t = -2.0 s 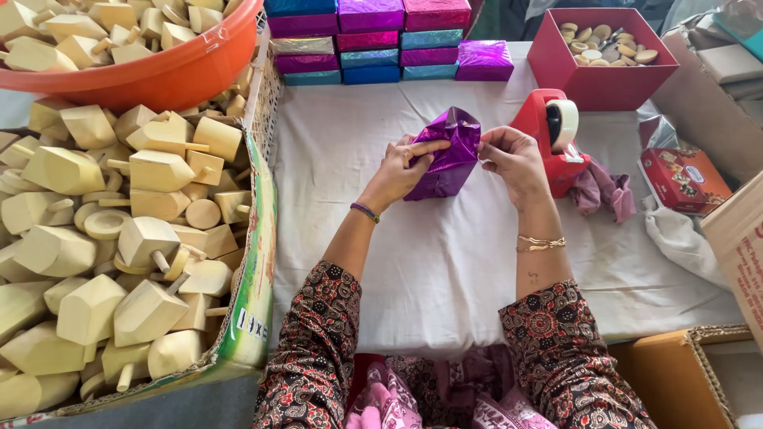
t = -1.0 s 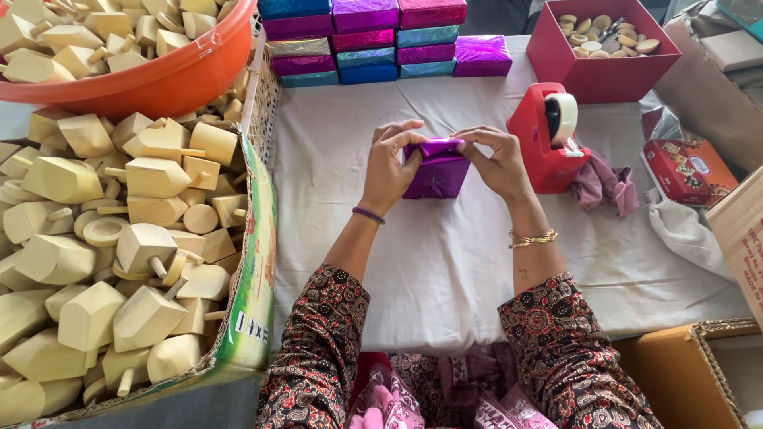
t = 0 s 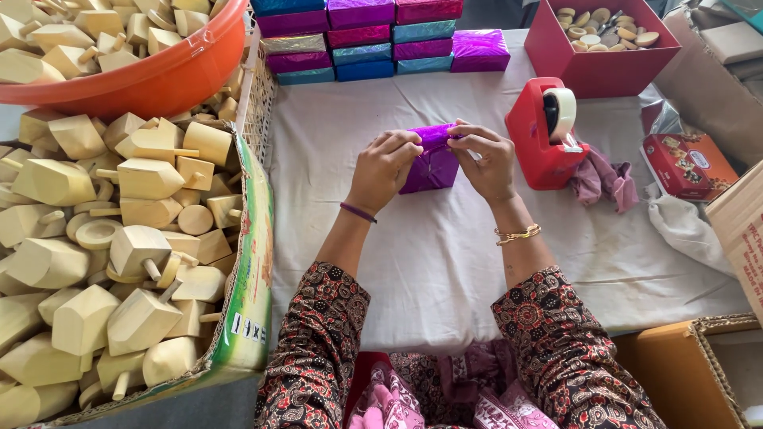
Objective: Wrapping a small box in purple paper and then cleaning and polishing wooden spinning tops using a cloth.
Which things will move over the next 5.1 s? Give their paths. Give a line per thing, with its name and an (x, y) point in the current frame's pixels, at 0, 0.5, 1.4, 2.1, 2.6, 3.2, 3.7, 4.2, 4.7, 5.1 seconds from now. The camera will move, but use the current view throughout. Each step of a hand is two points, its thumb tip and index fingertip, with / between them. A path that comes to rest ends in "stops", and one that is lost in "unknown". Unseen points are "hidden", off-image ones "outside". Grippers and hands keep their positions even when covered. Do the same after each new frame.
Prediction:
purple foil-wrapped box: (430, 158) (426, 160) (427, 157) (406, 122) (414, 137) (410, 139) (406, 133) (428, 155) (431, 158) (436, 163)
piece of clear tape: hidden hidden hidden hidden (577, 135) (574, 159) (512, 158) (439, 156) (436, 159) (439, 165)
left hand: (416, 153)/(418, 152) (434, 145)/(401, 115) (426, 156)/(413, 124) (425, 168)/(436, 151) (428, 174)/(439, 156) (428, 168)/(426, 145) (406, 141)/(383, 120) (425, 156)/(407, 135) (431, 160)/(416, 138) (436, 165)/(423, 141)
right hand: (451, 146)/(449, 140) (448, 145)/(447, 146) (449, 149)/(450, 128) (578, 142)/(582, 144) (588, 135)/(587, 138) (574, 162)/(601, 147) (529, 159)/(535, 156) (442, 153)/(448, 152) (438, 154)/(448, 152) (438, 160)/(471, 146)

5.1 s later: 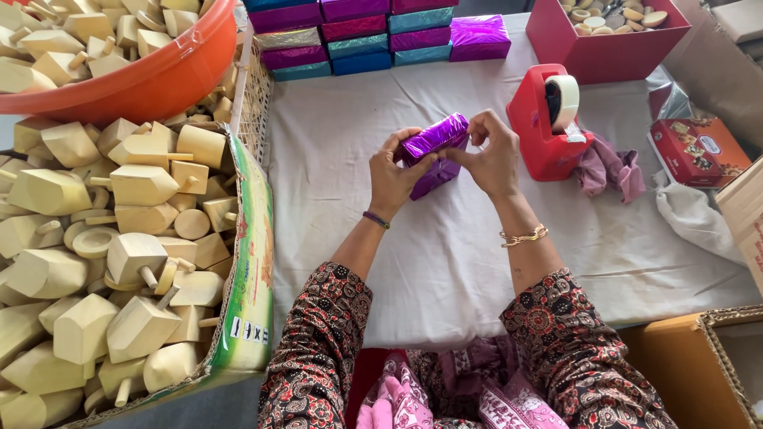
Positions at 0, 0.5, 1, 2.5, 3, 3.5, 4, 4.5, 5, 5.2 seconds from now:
purple foil-wrapped box: (435, 153) (451, 162) (418, 179) (548, 5) (548, 8) (484, 20) stops
pink cloth: (609, 170) (609, 170) (609, 170) (609, 170) (609, 170) (609, 170) (609, 170) (584, 153) (440, 158) (405, 162)
left hand: (435, 155)/(421, 130) (444, 169)/(437, 138) (355, 165)/(378, 124) (431, 180)/(433, 165) (429, 183)/(431, 170) (423, 185)/(424, 179) (410, 184)/(399, 164) (479, 331)/(492, 294) (216, 148)/(187, 117) (181, 149)/(156, 115)
right hand: (437, 149)/(471, 134) (459, 148)/(484, 105) (430, 206)/(424, 159) (547, 50)/(569, 0) (561, 32)/(560, 10) (538, 37)/(542, 31) (689, 57)/(689, 50) (591, 148)/(592, 136) (438, 148)/(444, 142) (415, 180)/(410, 167)

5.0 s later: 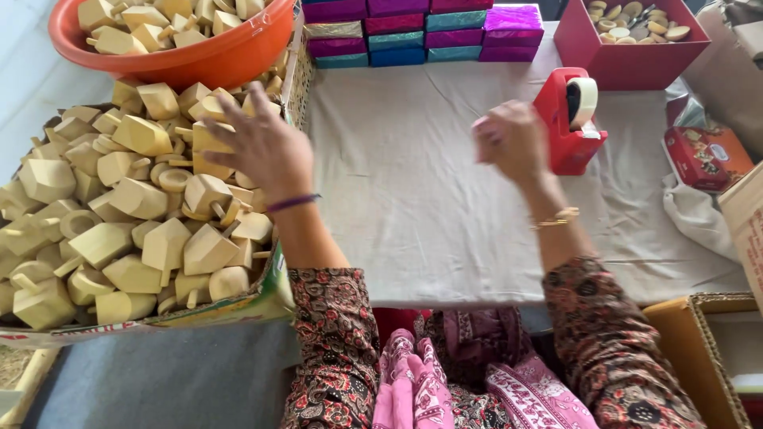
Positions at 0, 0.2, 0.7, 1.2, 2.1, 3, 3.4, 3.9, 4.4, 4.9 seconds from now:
pink cloth: (486, 137) (449, 143) (450, 156) (477, 125) (466, 134) (503, 127) (480, 143) (474, 151) (462, 156) (465, 144)
wooden spinning top: hidden hidden (303, 66) hidden hidden (479, 153) (472, 160) (464, 167) (457, 163) (467, 148)
left hand: (276, 114)/(255, 83) (244, 113)/(227, 80) (337, 79)/(306, 40) (449, 139)/(466, 145) (452, 139)/(459, 147) (478, 138)/(470, 144) (461, 144)/(473, 151) (529, 167)/(546, 133) (541, 422)/outside (522, 191)/(532, 179)
right hand: (479, 137)/(485, 132) (451, 168)/(448, 154) (457, 169)/(455, 154) (464, 146)/(467, 128) (463, 156)/(464, 140) (517, 131)/(512, 142) (469, 151)/(471, 134) (470, 151)/(472, 151) (450, 157)/(463, 154) (471, 156)/(463, 150)

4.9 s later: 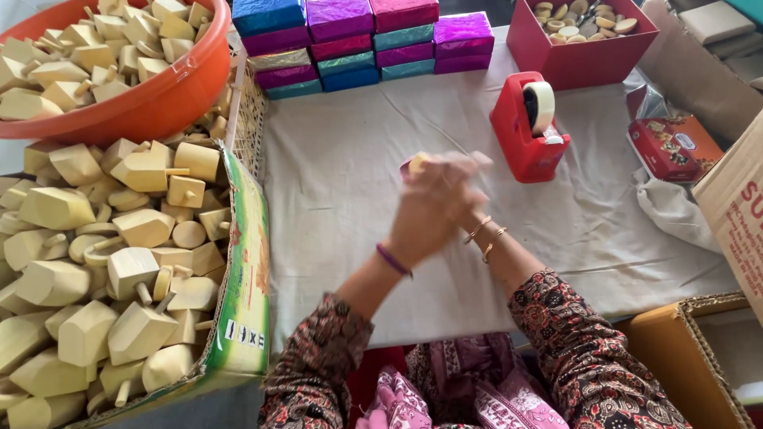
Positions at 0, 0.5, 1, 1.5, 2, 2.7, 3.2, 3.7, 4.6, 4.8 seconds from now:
pink cloth: (409, 168) (427, 184) (421, 158) (398, 160) (433, 155) (449, 157) (426, 172) (434, 184) (438, 189) (428, 167)
wooden spinning top: (418, 166) (411, 166) (418, 168) (426, 170) (434, 172) (439, 176) (400, 161) (402, 170) (421, 168) (401, 164)
left hand: (472, 207)/(479, 193) (407, 161)/(405, 149) (426, 173)/(417, 161) (401, 163)/(409, 162) (431, 166)/(428, 158) (455, 177)/(435, 173) (410, 155)/(400, 148) (416, 162)/(398, 154) (440, 171)/(421, 158) (401, 153)/(403, 160)
right hand: (423, 174)/(416, 168) (422, 162)/(424, 177) (433, 157)/(429, 174) (403, 183)/(403, 150) (456, 157)/(437, 175) (465, 144)/(449, 163) (419, 179)/(419, 177) (428, 162)/(427, 176) (456, 154)/(437, 176) (423, 175)/(421, 168)

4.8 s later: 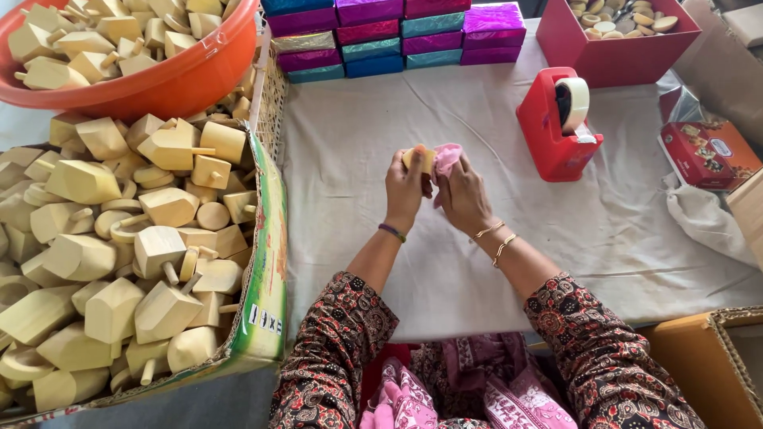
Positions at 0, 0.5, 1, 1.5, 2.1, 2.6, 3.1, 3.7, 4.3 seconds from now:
pink cloth: (446, 163) (456, 173) (451, 184) (466, 146) (453, 154) (466, 179) (438, 172) (462, 162) (438, 151)
wooden spinning top: (418, 160) (431, 159) (425, 161) (412, 154) (430, 156) (452, 169) hidden hidden (420, 155)
left hand: (420, 148)/(420, 156) (444, 160)/(426, 146) (434, 158)/(422, 149) (421, 154)/(408, 153) (415, 147)/(431, 167) (465, 177)/(447, 161) (423, 157)/(436, 166) (436, 165)/(446, 173) (434, 165)/(429, 150)
right hand: (441, 172)/(439, 165) (452, 162)/(440, 166) (441, 173)/(435, 179) (444, 163)/(449, 163) (440, 172)/(439, 169) (473, 154)/(455, 165) (439, 175)/(444, 145) (455, 162)/(453, 165) (438, 173)/(437, 152)

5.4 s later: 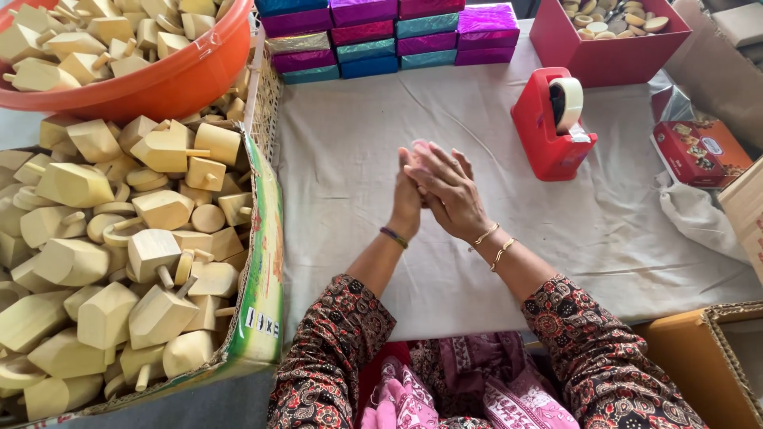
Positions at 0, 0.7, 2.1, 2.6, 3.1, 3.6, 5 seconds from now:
pink cloth: (422, 149) (455, 175) (445, 157) (449, 161) (441, 166) (442, 186) (441, 166)
wooden spinning top: hidden (455, 192) (429, 178) (420, 160) (418, 166) (430, 170) (388, 174)
left hand: (400, 151)/(430, 165) (439, 166)/(461, 171) (449, 187)/(436, 163) (438, 164)/(430, 154) (423, 151)/(419, 156) (419, 147)/(422, 159) (214, 99)/(170, 69)
right hand: (423, 188)/(407, 169) (463, 152)/(452, 165) (436, 158)/(437, 150) (454, 148)/(454, 141) (438, 170)/(442, 161) (440, 160)/(433, 178) (439, 155)/(440, 159)

